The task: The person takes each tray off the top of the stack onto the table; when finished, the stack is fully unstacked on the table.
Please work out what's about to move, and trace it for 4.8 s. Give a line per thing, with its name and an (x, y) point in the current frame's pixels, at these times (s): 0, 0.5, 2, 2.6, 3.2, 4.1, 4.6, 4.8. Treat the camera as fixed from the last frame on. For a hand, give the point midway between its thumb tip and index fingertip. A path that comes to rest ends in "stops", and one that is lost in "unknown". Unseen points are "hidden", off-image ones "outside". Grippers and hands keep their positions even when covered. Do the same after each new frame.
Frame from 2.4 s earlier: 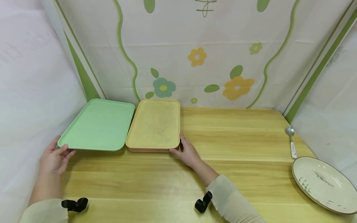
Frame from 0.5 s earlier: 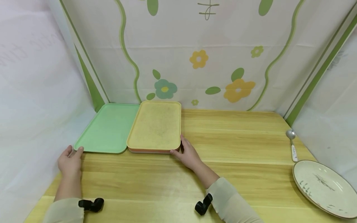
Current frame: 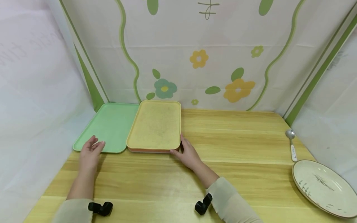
yellow tray: (157, 124) (157, 124) (156, 121) (160, 119) (178, 117) (206, 125) (206, 129) (205, 129)
left hand: (96, 140) (123, 138) (129, 141) (130, 142) stops

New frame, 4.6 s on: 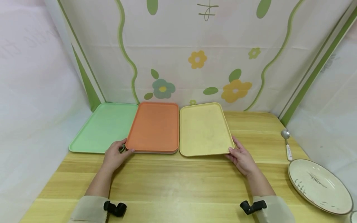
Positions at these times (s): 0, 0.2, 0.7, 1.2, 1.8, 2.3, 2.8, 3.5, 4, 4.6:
right hand: (231, 143) (230, 142) (229, 143) (225, 145) (200, 140) (181, 143) (175, 145) (174, 142) (173, 144) (172, 139)

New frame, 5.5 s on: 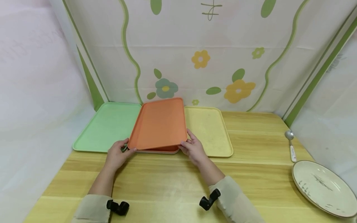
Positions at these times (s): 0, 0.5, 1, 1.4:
orange tray: (161, 123) (179, 122) (214, 119) (236, 123)
right hand: (184, 136) (207, 137) (244, 137) (272, 142)

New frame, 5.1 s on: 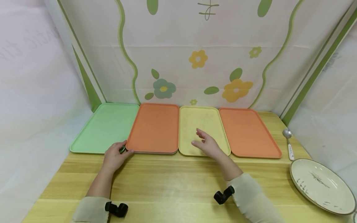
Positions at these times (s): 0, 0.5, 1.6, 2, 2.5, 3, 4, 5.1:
orange tray: (156, 127) (156, 127) (156, 125) (156, 124) (161, 125) (173, 132) (188, 174) (189, 184)
right hand: (195, 136) (178, 141) (174, 140) (174, 138) (185, 137) (209, 135) (223, 145) (221, 156)

